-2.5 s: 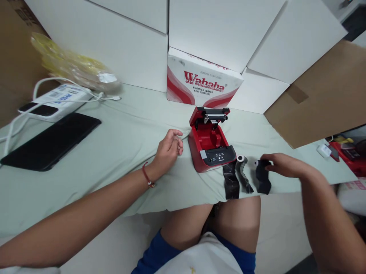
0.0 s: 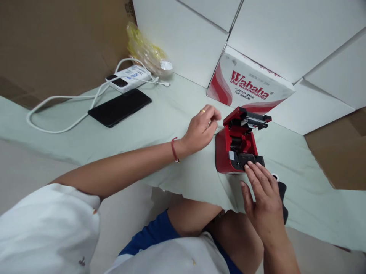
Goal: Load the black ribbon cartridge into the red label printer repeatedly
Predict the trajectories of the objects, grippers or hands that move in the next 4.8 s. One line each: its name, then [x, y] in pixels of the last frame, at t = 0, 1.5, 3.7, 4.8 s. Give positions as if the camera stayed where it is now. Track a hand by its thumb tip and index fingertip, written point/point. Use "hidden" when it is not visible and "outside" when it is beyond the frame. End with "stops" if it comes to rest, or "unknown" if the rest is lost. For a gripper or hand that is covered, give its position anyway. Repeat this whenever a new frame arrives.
black ribbon roll: [238, 143] hidden [309, 177] [284, 192]
black ribbon roll: [278, 184] [278, 184] [278, 184] [266, 181]
left hand: [213, 121]/[218, 123] [225, 154]/[230, 160] [206, 141]/[203, 139] [203, 145]/[204, 148]
right hand: [243, 185]/[243, 166] [244, 187]/[242, 169] [306, 186]/[292, 168] [267, 183]/[262, 173]

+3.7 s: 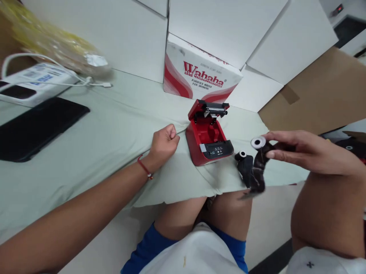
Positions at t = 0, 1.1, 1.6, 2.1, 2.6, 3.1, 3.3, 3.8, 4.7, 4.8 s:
black ribbon roll: [262, 146] [249, 164] stops
black ribbon roll: [244, 160] [237, 158] [234, 137] [207, 132] stops
left hand: [175, 139]/[171, 138] [173, 145]/[175, 148] [174, 146]/[176, 147] [173, 146]/[176, 148] [173, 146]/[176, 148] [179, 108]/[183, 106] [196, 98]/[199, 95] [194, 140]/[206, 140] [189, 152]/[204, 152] [192, 150]/[204, 153]
right hand: [261, 153]/[251, 142] [238, 160]/[233, 153] [239, 140]/[231, 133] [210, 134]/[204, 128] [217, 151]/[212, 145] [216, 169]/[214, 151] [215, 169]/[214, 152] [217, 169]/[214, 151] [218, 161]/[213, 150] [219, 152]/[215, 143]

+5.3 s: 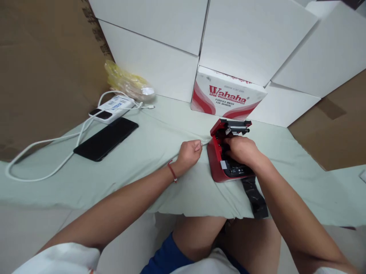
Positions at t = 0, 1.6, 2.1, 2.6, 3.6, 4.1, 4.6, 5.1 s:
black ribbon roll: [227, 148] [269, 171] stops
black ribbon roll: [255, 196] [264, 175] [231, 149] [227, 147] [231, 154] stops
left hand: [202, 147]/[194, 152] [194, 155]/[197, 157] [195, 155]/[198, 157] [196, 155]/[198, 157] [224, 129]/[227, 123] [220, 157]/[231, 153] [225, 164]/[210, 131] [218, 158]/[208, 133]
right hand: [229, 152]/[225, 147] [275, 179]/[263, 171] [237, 152]/[228, 145] [229, 152]/[222, 142] [237, 192]/[233, 174] [240, 191]/[232, 174] [239, 193]/[234, 175] [241, 177]/[236, 168]

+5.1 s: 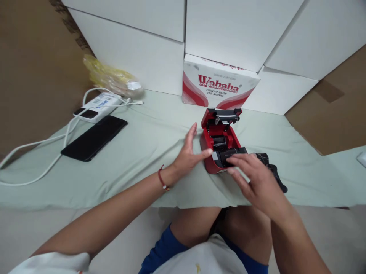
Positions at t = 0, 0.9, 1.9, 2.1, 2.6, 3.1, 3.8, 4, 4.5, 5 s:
black ribbon roll: [262, 159] [262, 159] [262, 159] [262, 159] [261, 159] [261, 161] [231, 147] [226, 143] [221, 141] [220, 147]
black ribbon roll: [219, 142] [220, 144] [259, 173] [248, 184] [246, 189] stops
left hand: [209, 149]/[198, 125] [191, 149]/[191, 151] [200, 143]/[186, 146] [199, 143]/[187, 146] [195, 148]/[189, 148] [195, 148]/[189, 148] [193, 145]/[195, 141] [193, 146]/[196, 143] stops
right hand: [231, 167]/[226, 158] [227, 143]/[223, 142] [266, 175]/[254, 167] [254, 164]/[248, 157] [264, 155]/[261, 150] [264, 163]/[258, 158] [234, 147]/[229, 139] [230, 147]/[226, 139] [224, 143]/[218, 138] [230, 178]/[224, 164]

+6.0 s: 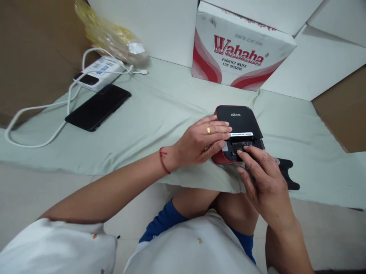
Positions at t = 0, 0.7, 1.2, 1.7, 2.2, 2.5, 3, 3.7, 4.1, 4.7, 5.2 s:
black ribbon roll: [231, 129] [231, 129] [231, 129] [232, 127] [325, 145] [277, 159] [276, 157] [273, 154] stops
black ribbon roll: [254, 177] [254, 177] [254, 177] [254, 177] [254, 177] [254, 177] [257, 169] [232, 129] [229, 127] [231, 130] [231, 130]
left hand: [224, 141]/[235, 138] [225, 140]/[215, 103] [207, 121]/[208, 106] [207, 120]/[205, 115] [212, 112]/[199, 120] [209, 118]/[199, 120] [206, 122]/[201, 121] [203, 125]/[206, 127] [204, 126]/[206, 127] [202, 117]/[207, 116] [229, 86]/[237, 89]
right hand: [242, 169]/[237, 151] [240, 170]/[236, 151] [254, 142]/[247, 133] [236, 130]/[232, 125] [335, 159]/[317, 140] [285, 160]/[279, 156] [258, 156]/[253, 153] [242, 132]/[233, 125] [235, 125]/[229, 127] [242, 172]/[234, 156] [243, 177]/[236, 158]

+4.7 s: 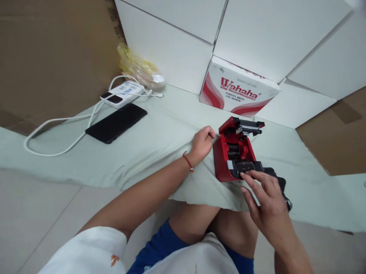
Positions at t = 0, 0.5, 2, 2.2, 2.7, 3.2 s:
black ribbon roll: [233, 150] [233, 150] [233, 150] [233, 148] [324, 164] [256, 191]
left hand: [209, 137]/[214, 137] [238, 120]/[242, 121] [225, 254]/[217, 256] [233, 252]/[233, 256] [222, 243]/[220, 244] [218, 243]/[218, 245]
right hand: [246, 189]/[240, 173] [247, 194]/[242, 176] [246, 152]/[239, 147] [236, 150]/[232, 146] [320, 176]/[308, 158] [280, 166]/[275, 164]

